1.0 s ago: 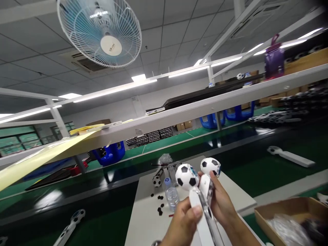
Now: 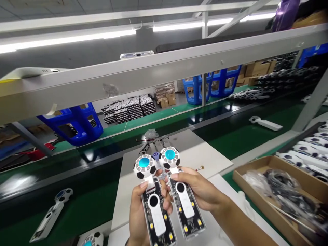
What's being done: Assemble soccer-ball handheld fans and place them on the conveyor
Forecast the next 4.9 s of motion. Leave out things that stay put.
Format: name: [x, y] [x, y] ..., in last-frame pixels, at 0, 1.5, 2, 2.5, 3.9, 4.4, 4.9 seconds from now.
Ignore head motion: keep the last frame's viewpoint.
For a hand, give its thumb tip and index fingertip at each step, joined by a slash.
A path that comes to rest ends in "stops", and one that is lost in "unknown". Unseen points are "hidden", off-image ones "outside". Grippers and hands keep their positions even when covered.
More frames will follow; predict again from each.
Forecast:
soccer-ball handheld fan: [153, 202] [158, 199] [156, 200] [149, 183] [157, 189] [153, 177] [161, 183]
soccer-ball handheld fan: [180, 191] [183, 186] [181, 187] [180, 174] [174, 180] [205, 134] [216, 138]
left hand: [150, 180]/[164, 174] [153, 180]/[165, 175] [151, 180]/[163, 171] [142, 176]/[150, 169] [159, 172]/[160, 176] [161, 179]/[159, 170] [165, 184]/[161, 169]
right hand: [172, 175]/[164, 177] [173, 173]/[169, 181] [176, 167]/[169, 184] [181, 161]/[171, 162] [171, 169]/[167, 169] [201, 128]/[201, 129] [203, 136]/[203, 131]

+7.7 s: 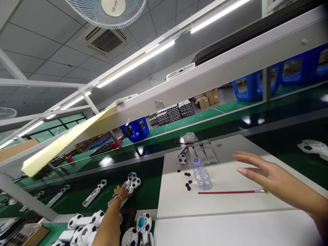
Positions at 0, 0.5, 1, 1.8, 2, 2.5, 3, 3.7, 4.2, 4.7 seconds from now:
soccer-ball handheld fan: hidden hidden [150, 158] [289, 175] [264, 181] [237, 186] [236, 188] [234, 187] [239, 186] [235, 187]
soccer-ball handheld fan: hidden hidden [143, 154] [193, 185] [194, 182] [206, 189] [208, 189] [209, 191] stops
right hand: [238, 167]/[232, 156] [238, 163]/[232, 157] [231, 167]/[223, 162] [260, 151]/[254, 153] [241, 158]/[227, 161] [226, 165]/[214, 168] [226, 166]/[215, 170] [225, 162]/[214, 167] [230, 165]/[218, 168] [230, 167]/[219, 169]

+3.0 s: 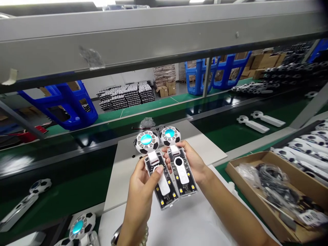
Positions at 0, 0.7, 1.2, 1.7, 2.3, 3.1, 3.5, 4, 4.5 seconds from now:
soccer-ball handheld fan: [178, 162] [178, 161] [180, 160] [179, 160] [174, 161] [184, 158] [184, 160] [208, 174] [181, 185]
soccer-ball handheld fan: [156, 169] [157, 171] [159, 171] [158, 171] [152, 171] [146, 181] [147, 178] [172, 192] [157, 195]
left hand: [162, 164]/[156, 154] [161, 163]/[158, 155] [164, 162]/[159, 152] [162, 163]/[160, 156] [160, 160]/[155, 153] [158, 175]/[159, 173] [160, 169]/[161, 171] [178, 181]/[184, 174] [153, 185]/[167, 172]
right hand: [173, 145]/[164, 150] [173, 142]/[163, 147] [176, 144]/[166, 147] [176, 145]/[167, 148] [177, 146]/[167, 151] [173, 169]/[171, 153] [175, 155]/[178, 134] [217, 130]/[196, 130] [180, 141]/[173, 142]

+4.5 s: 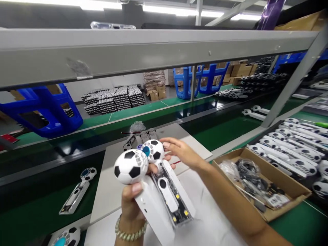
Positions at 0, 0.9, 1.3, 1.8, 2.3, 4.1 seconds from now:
soccer-ball handheld fan: [167, 183] [156, 181] [159, 185] [162, 185] [162, 184] [156, 175]
soccer-ball handheld fan: [145, 195] [137, 193] [141, 194] [147, 192] [146, 191] [200, 133]
left hand: [141, 186]/[154, 173] [138, 176]/[148, 166] [142, 178]/[153, 165] [147, 177]/[156, 161] [146, 175]/[155, 160] [154, 162]/[158, 163]
right hand: [167, 144]/[161, 145] [223, 203]/[222, 206] [196, 202]/[188, 197] [183, 209]/[172, 208] [187, 213]/[176, 213] [191, 142]/[192, 135]

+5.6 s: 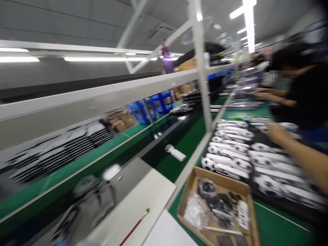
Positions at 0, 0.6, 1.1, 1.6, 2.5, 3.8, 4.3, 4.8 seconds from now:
soccer-ball handheld fan: hidden outside hidden hidden hidden hidden [142, 174] [158, 178]

